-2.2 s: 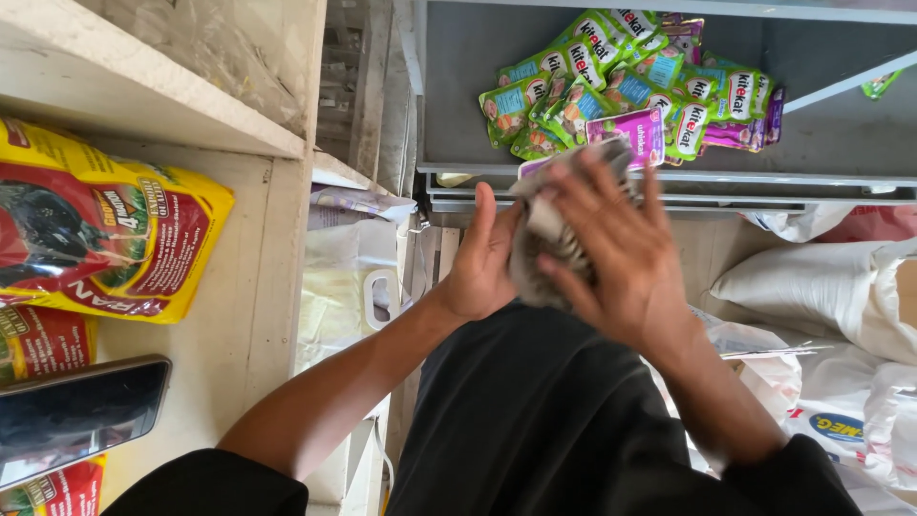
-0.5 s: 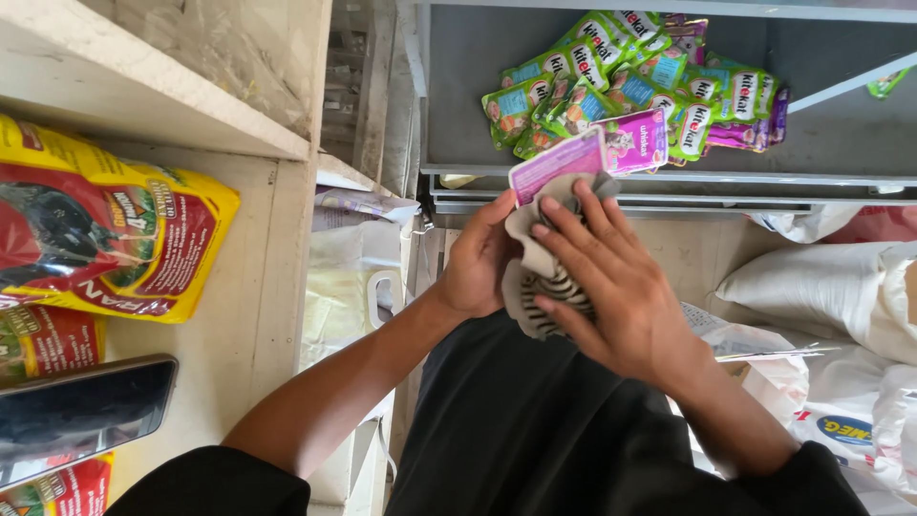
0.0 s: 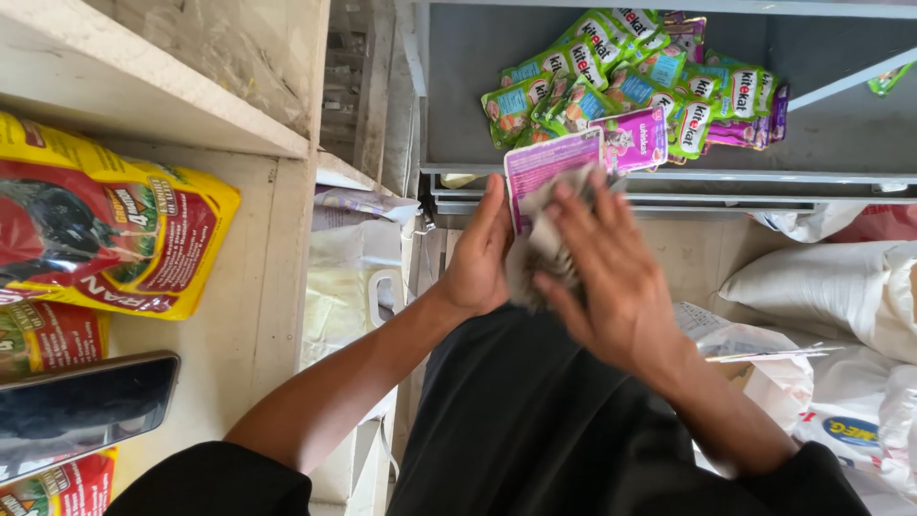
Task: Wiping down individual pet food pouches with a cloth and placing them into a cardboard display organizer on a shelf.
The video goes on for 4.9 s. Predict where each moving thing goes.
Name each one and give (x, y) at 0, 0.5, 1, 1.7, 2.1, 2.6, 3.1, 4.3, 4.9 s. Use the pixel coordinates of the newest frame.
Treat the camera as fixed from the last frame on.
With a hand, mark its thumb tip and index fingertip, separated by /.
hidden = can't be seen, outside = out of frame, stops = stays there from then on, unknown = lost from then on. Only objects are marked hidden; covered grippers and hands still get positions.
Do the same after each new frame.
gray and black striped cloth: (553, 244) (570, 230) (543, 252) (548, 249) (541, 247) (543, 264) (556, 239) (554, 269) (553, 268)
left hand: (489, 181)/(561, 172) (478, 184)/(565, 186) (471, 182)/(565, 188) (468, 179)/(564, 179) (475, 179)/(569, 178) (490, 184)/(560, 179) (487, 185)/(565, 188) (496, 182)/(563, 184) (496, 174)/(572, 176)
right hand: (543, 273)/(559, 202) (548, 267)/(558, 199) (532, 296)/(529, 223) (538, 269)/(548, 199) (531, 287)/(529, 218) (535, 288)/(542, 223) (546, 268)/(559, 203) (536, 315)/(532, 252) (531, 314)/(528, 249)

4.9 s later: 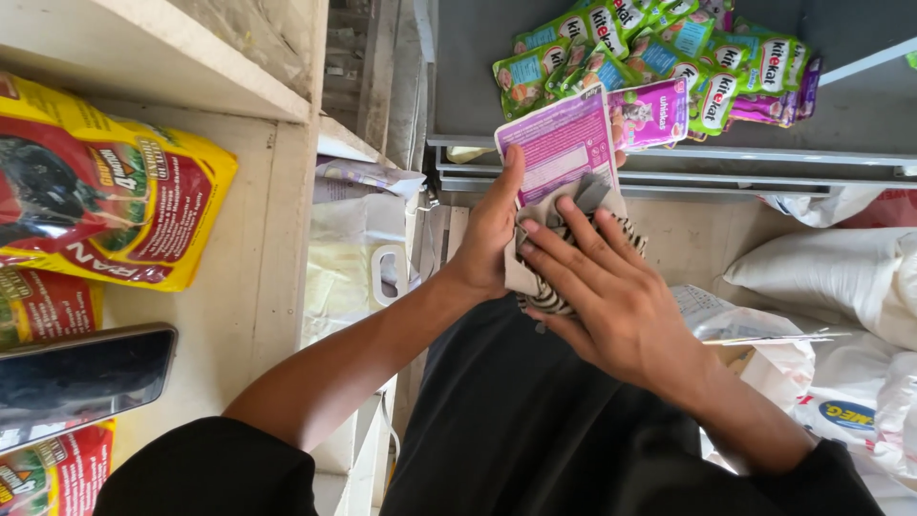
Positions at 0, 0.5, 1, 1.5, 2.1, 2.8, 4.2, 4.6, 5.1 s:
purple Whiskas pouch: (563, 169) (555, 162) (561, 149) (556, 155) (574, 192) (771, 363) (831, 244) (860, 161) (783, 120)
gray and black striped cloth: (565, 249) (562, 235) (584, 213) (560, 260) (600, 261) (771, 366) (860, 256) (849, 180) (771, 160)
left hand: (507, 148)/(588, 152) (506, 136)/(589, 129) (509, 142)/(590, 144) (496, 143)/(568, 150) (521, 156)/(599, 139) (742, 299)/(788, 366) (790, 152)/(830, 242) (797, 69)/(868, 157) (701, 57)/(792, 119)
right hand: (540, 298)/(539, 229) (546, 282)/(551, 214) (550, 276)/(554, 210) (543, 298)/(544, 232) (580, 294)/(598, 232) (718, 368)/(796, 345) (806, 250)/(895, 216) (793, 195)/(880, 136) (739, 161)/(826, 100)

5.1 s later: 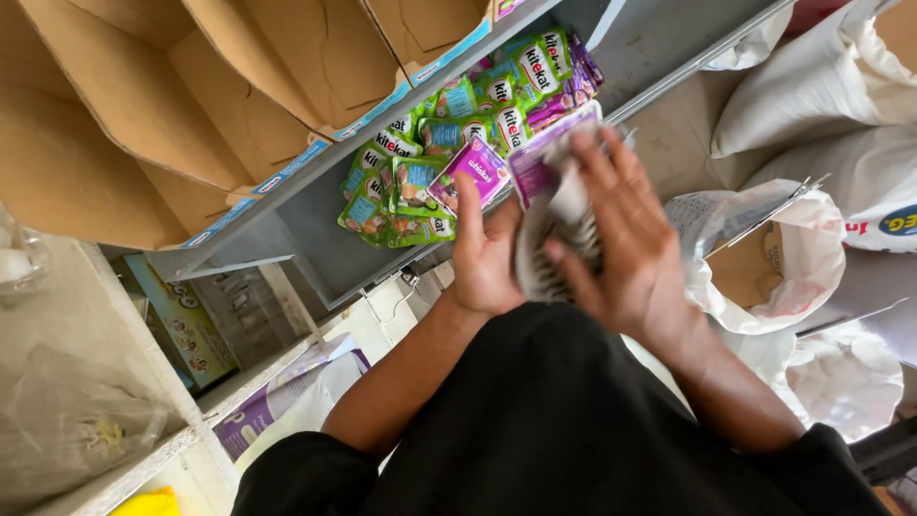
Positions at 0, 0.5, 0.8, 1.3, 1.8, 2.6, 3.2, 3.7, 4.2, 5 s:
purple Whiskas pouch: (565, 175) (545, 183) (574, 180) (625, 209) (644, 176) (732, 42) hidden hidden outside outside
gray and black striped cloth: (562, 241) (539, 246) (589, 252) (694, 246) (650, 196) (710, 143) (605, 57) (592, 53) (595, 55) (571, 85)
left hand: (460, 180)/(574, 164) (451, 196)/(554, 186) (502, 200)/(538, 136) (583, 184)/(627, 179) (594, 189)/(635, 170) (700, 66)/outside unknown
right hand: (542, 253)/(564, 171) (515, 254)/(540, 164) (564, 248)/(572, 213) (718, 231)/(706, 195) (622, 200)/(679, 148) (691, 125)/(691, 102) (581, 82)/outside (580, 78)/(574, 6) (580, 76)/(573, 8) (557, 109)/(542, 27)

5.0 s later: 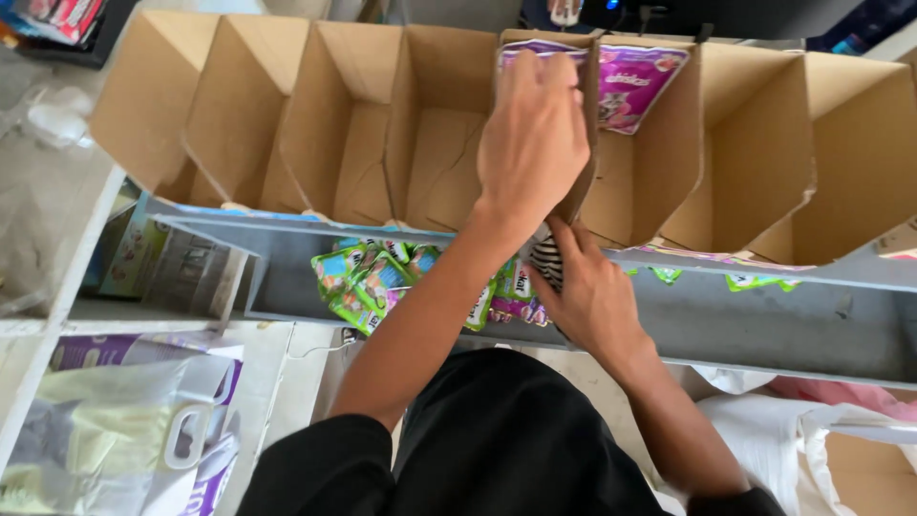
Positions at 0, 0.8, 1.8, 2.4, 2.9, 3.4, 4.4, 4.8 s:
purple Whiskas pouch: (542, 83) (533, 80) (574, 87) hidden hidden hidden hidden hidden
purple Whiskas pouch: (401, 300) (401, 300) (401, 300) (462, 242) (475, 253) (398, 266) (325, 296) (313, 276)
gray and black striped cloth: (547, 258) (535, 252) (586, 224) (539, 367) (520, 422) (611, 349) (355, 289) (351, 279)
left hand: (584, 86)/(573, 58) (535, 107)/(530, 98) (578, 290)/(586, 273) (467, 250)/(462, 226) (472, 260)/(474, 235) (406, 267)/(424, 256) (307, 263)/(378, 258) (290, 260)/(371, 255)
right hand: (528, 266)/(552, 210) (521, 268)/(547, 216) (571, 238)/(601, 187) (580, 346)/(552, 327) (570, 416)/(551, 388) (603, 389)/(593, 350) (335, 328)/(347, 262) (335, 316)/(338, 258)

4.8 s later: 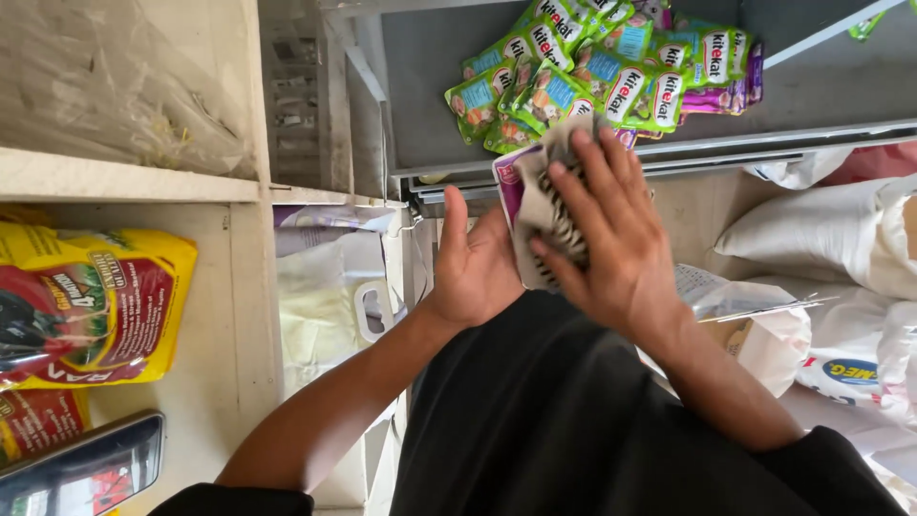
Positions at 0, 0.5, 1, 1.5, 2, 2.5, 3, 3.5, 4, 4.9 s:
purple Whiskas pouch: (545, 208) hidden hidden hidden hidden hidden hidden hidden (549, 187) (544, 187)
gray and black striped cloth: (559, 204) (543, 213) (559, 219) (562, 219) (552, 219) (550, 207) (522, 213) (541, 216) (527, 238) (541, 224)
left hand: (443, 190)/(548, 166) (458, 191)/(556, 171) (449, 178)/(544, 162) (446, 178)/(535, 152) (441, 183)/(529, 156) (441, 173)/(529, 147) (445, 189)/(524, 157) (453, 188)/(539, 157) (446, 187)/(544, 177) (445, 190)/(539, 172)
right hand: (529, 253)/(545, 177) (524, 253)/(535, 175) (667, 343)/(699, 270) (766, 367)/(792, 332) unknown

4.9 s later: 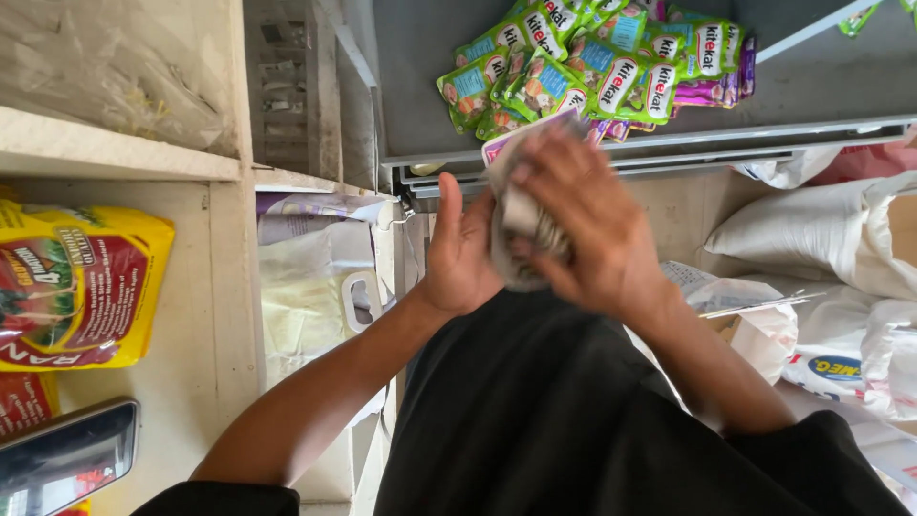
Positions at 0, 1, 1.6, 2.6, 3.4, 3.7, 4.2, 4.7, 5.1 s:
purple Whiskas pouch: (536, 175) (519, 182) (519, 182) (526, 169) (524, 183) (521, 184) (525, 164) (513, 145) (510, 145)
gray and black striped cloth: (533, 212) (536, 205) (534, 194) (514, 207) (532, 190) (533, 194) (506, 207) (514, 220) (524, 221)
left hand: (437, 178)/(531, 160) (432, 170)/(529, 148) (435, 168)/(536, 147) (426, 167)/(520, 140) (434, 168)/(530, 150) (431, 167)/(532, 145) (428, 156)/(524, 150) (420, 151)/(523, 136) (464, 152)/(525, 136)
right hand: (518, 241)/(523, 167) (524, 221)/(528, 143) (520, 204)/(532, 131) (500, 245)/(503, 165) (510, 211)/(519, 138) (519, 214)/(528, 136) (492, 259)/(477, 181) (504, 269)/(495, 190) (520, 262)/(505, 193)

